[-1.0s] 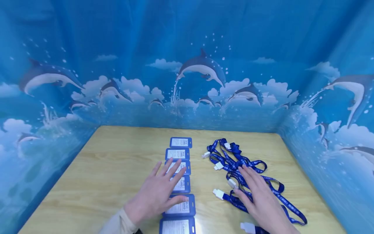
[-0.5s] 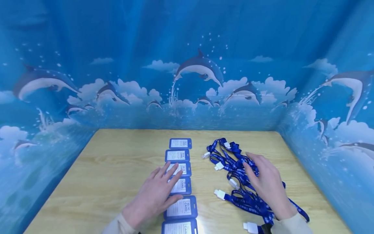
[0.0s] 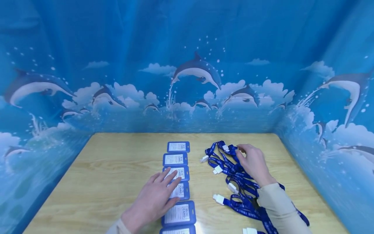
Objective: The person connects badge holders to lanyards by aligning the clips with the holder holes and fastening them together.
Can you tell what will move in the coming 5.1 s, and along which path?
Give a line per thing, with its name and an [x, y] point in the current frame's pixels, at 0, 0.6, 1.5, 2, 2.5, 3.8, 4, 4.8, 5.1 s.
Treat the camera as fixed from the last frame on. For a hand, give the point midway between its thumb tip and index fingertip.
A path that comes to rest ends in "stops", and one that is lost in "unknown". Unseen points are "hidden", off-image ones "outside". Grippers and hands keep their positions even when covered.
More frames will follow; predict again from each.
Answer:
blue lanyard with white clip: [231, 150] [229, 149] [224, 147] [228, 136] [226, 154] [228, 149] [228, 149] [223, 149] [222, 147]
left hand: [180, 189] [182, 185] [181, 185] [180, 186] [181, 185] [179, 184] [177, 181] [176, 174] [173, 165]
right hand: [236, 149] [230, 147] [225, 149] [229, 137] [230, 144] [226, 152] [226, 151] [219, 150] [218, 148]

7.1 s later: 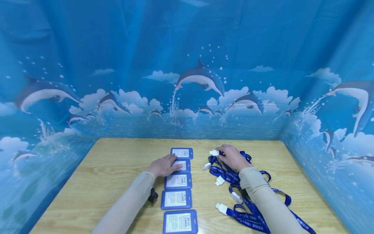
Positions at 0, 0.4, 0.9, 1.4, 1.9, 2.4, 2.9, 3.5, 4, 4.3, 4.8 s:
blue lanyard with white clip: [219, 153] [218, 153] [214, 153] [213, 153] [213, 153] [211, 154] [210, 154] [209, 154] [207, 154] stops
right hand: [215, 154] [214, 154] [212, 154] [210, 154] [210, 154] [208, 154] [208, 155] [207, 155] [204, 155] stops

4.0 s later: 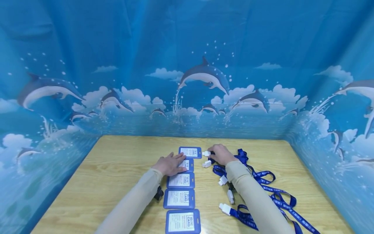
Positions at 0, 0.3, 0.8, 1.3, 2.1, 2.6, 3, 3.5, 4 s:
right hand: [207, 154] [207, 154] [206, 154] [207, 154] [206, 154] [205, 154] [206, 156] [210, 147] [214, 146]

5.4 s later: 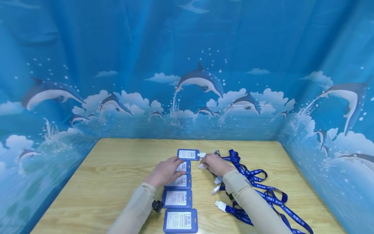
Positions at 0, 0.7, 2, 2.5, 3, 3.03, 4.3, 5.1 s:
right hand: [201, 166] [204, 157] [205, 161] [204, 162] [203, 163] [203, 163] [201, 166] [199, 167]

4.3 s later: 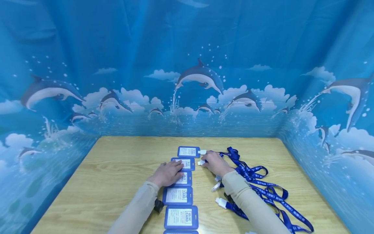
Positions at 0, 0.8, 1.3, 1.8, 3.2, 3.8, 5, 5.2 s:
right hand: [201, 164] [199, 164] [199, 164] [198, 164] [213, 156] [220, 177] [213, 172] [212, 172]

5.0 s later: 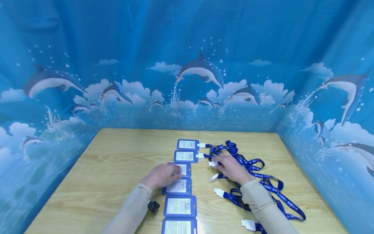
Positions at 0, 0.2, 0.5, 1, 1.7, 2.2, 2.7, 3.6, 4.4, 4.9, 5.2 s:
blue lanyard with white clip: [217, 163] [216, 164] [215, 164] [212, 166] [210, 167] [209, 168] [208, 168] [207, 168] stops
right hand: [212, 164] [211, 165] [209, 165] [207, 167] [205, 169] [203, 170] [202, 170] stops

